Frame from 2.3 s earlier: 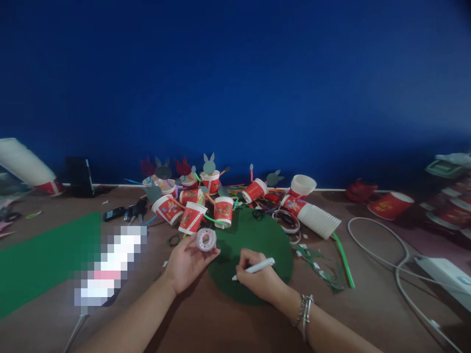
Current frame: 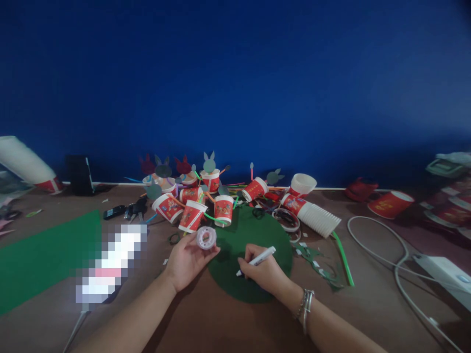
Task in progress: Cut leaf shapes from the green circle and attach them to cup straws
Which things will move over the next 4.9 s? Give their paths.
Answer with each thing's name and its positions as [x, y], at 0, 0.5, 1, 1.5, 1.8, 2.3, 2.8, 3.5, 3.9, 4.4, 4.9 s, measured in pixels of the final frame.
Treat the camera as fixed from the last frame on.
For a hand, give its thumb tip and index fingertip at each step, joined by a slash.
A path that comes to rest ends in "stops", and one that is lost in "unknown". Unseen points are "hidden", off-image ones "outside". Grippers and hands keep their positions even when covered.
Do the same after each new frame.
white marker pen: [257, 260] [257, 259] [259, 259] [258, 260] [257, 260] [256, 260] [259, 242] [262, 256] stops
right hand: [240, 260]/[249, 267] [241, 257]/[250, 264] [246, 258]/[254, 263] [247, 262]/[254, 266] [245, 263]/[252, 267] [241, 262]/[249, 268] [241, 241]/[250, 247] [244, 254]/[252, 260] [245, 254]/[254, 260] [244, 258]/[251, 264] [242, 257]/[250, 263]

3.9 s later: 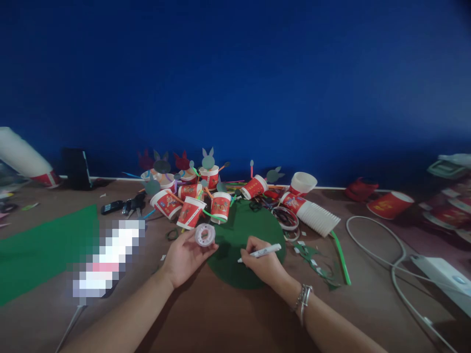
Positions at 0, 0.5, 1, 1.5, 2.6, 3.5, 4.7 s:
right hand: [243, 251]/[251, 258] [242, 255]/[249, 261] [240, 255]/[248, 261] [240, 254]/[247, 260] [240, 247]/[249, 253] [236, 258]/[245, 264] [237, 258]/[246, 264]

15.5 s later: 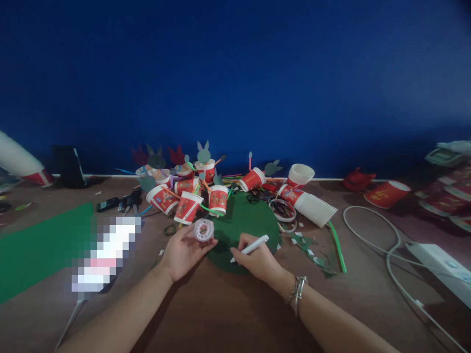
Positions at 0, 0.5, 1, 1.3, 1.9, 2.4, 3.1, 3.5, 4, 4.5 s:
white marker pen: [249, 249] [250, 248] [264, 232] [267, 230] [250, 236] stops
left hand: [197, 225]/[208, 223] [197, 226]/[209, 222] [197, 225]/[207, 223] [196, 225]/[206, 224] [189, 221]/[198, 221] stops
right hand: [233, 250]/[244, 256] [235, 250]/[244, 255] [248, 225]/[256, 238] [250, 224]/[260, 235] [237, 240]/[243, 246] [242, 245]/[243, 247] stops

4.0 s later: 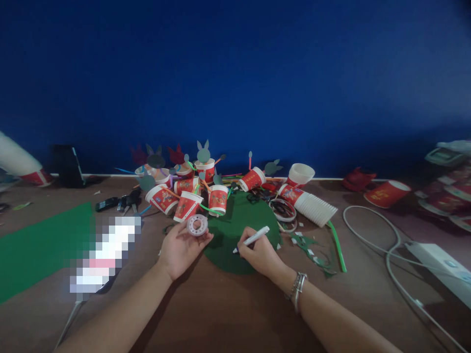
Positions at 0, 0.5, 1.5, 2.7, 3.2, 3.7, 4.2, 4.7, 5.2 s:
right hand: [241, 245]/[243, 248] [241, 246]/[242, 249] [242, 238]/[244, 241] [239, 242]/[238, 243] [241, 243]/[239, 245] [243, 242]/[240, 243] [244, 244]/[240, 245] [242, 236]/[241, 241] [245, 244]/[244, 246]

